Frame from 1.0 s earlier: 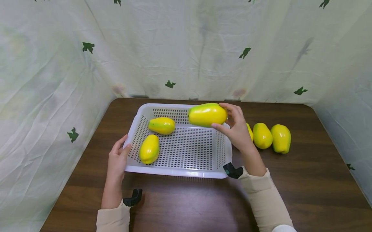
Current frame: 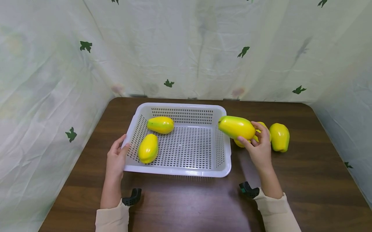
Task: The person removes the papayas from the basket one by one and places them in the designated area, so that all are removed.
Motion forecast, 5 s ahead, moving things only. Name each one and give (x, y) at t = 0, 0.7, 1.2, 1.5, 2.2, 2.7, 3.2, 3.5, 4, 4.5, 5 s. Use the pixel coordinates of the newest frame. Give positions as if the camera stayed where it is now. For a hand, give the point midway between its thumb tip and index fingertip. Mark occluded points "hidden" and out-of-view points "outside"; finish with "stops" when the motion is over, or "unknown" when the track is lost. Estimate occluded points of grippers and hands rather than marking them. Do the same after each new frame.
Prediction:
yellow-green papaya: (237, 128) (247, 142) (247, 155) stops
right hand: (239, 130) (250, 144) (246, 155) (243, 156) (243, 155) (246, 149) (238, 139) (231, 129) (206, 115) (182, 109) (168, 112)

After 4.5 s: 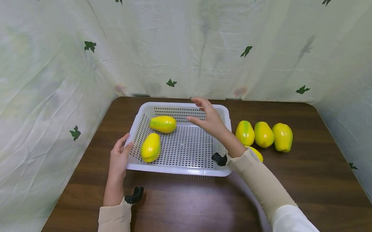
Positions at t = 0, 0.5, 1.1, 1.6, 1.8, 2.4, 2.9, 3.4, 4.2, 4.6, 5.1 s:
yellow-green papaya: (163, 124) (163, 124) (163, 124) (163, 124) (163, 124) (163, 125) (163, 123) (161, 118) (164, 110) (166, 109) (170, 108)
right hand: (184, 108) (170, 111) (166, 116) (162, 122) (161, 123) (160, 123) (161, 121) (161, 117) (166, 111) (169, 111) (175, 111)

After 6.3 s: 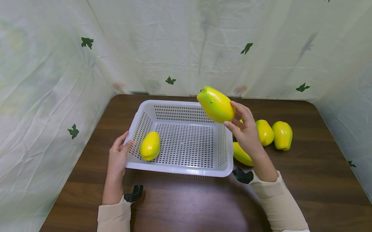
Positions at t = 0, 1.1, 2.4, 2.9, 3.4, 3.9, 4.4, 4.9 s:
yellow-green papaya: (216, 105) (262, 141) (259, 159) stops
right hand: (222, 113) (264, 148) (263, 163) (263, 159) (258, 149) (248, 136) (229, 122) (195, 110)

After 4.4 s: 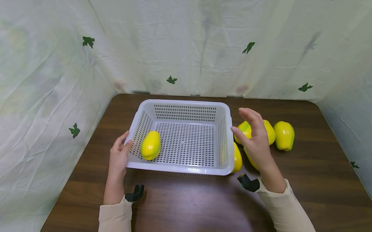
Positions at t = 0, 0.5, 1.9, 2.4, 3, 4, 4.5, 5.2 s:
yellow-green papaya: (151, 146) (151, 146) (151, 146) (151, 146) (151, 147) (155, 146) (154, 135) (160, 126)
right hand: (230, 120) (196, 109) (154, 131) (149, 136) (147, 140) (148, 142) (150, 133) (157, 123)

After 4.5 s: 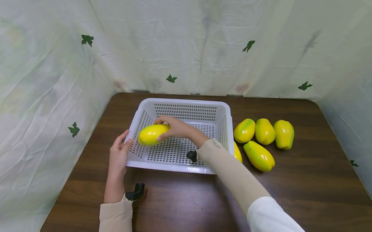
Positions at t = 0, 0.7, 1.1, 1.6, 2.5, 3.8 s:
yellow-green papaya: (154, 135) (161, 125) (169, 119) (188, 116) (232, 117) (280, 147)
right hand: (150, 132) (157, 123) (165, 117) (186, 115) (233, 116) (278, 146)

